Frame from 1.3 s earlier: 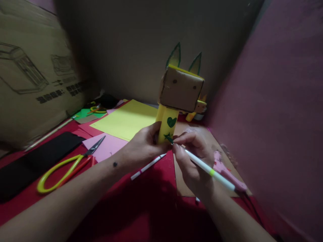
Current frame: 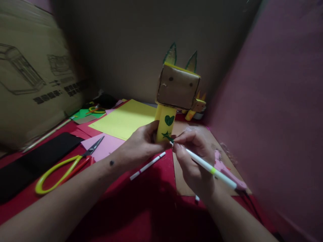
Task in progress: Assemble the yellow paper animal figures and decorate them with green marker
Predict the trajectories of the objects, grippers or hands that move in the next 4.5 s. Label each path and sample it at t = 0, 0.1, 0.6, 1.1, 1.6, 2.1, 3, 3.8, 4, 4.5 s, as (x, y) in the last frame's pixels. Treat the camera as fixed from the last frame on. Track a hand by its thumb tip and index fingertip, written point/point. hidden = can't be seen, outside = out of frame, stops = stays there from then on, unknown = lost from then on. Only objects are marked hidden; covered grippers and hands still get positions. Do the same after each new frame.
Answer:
left hand: (179, 145)/(173, 134) (179, 144)/(173, 134) (178, 145)/(173, 135) (179, 146)/(174, 134) (179, 146)/(172, 134) (179, 146)/(173, 134) (174, 149)/(172, 134) (173, 149)/(171, 134) (174, 148)/(172, 135) (176, 148)/(172, 136)

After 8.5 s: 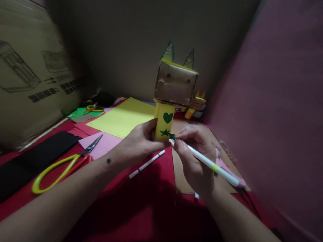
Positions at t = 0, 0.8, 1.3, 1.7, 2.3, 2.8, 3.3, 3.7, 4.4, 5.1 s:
green marker with white barrel: (204, 160) (204, 160) (204, 160) (206, 159) (205, 163) (205, 161) (203, 161) (203, 161) (202, 160) (208, 151)
right hand: (177, 142)/(179, 143) (179, 141)/(180, 142) (177, 142)/(179, 143) (181, 141)/(182, 140) (177, 145)/(178, 144) (176, 145)/(177, 144) (176, 145)/(178, 145) (176, 142)/(178, 142) (176, 140)/(178, 141) (190, 129)/(185, 129)

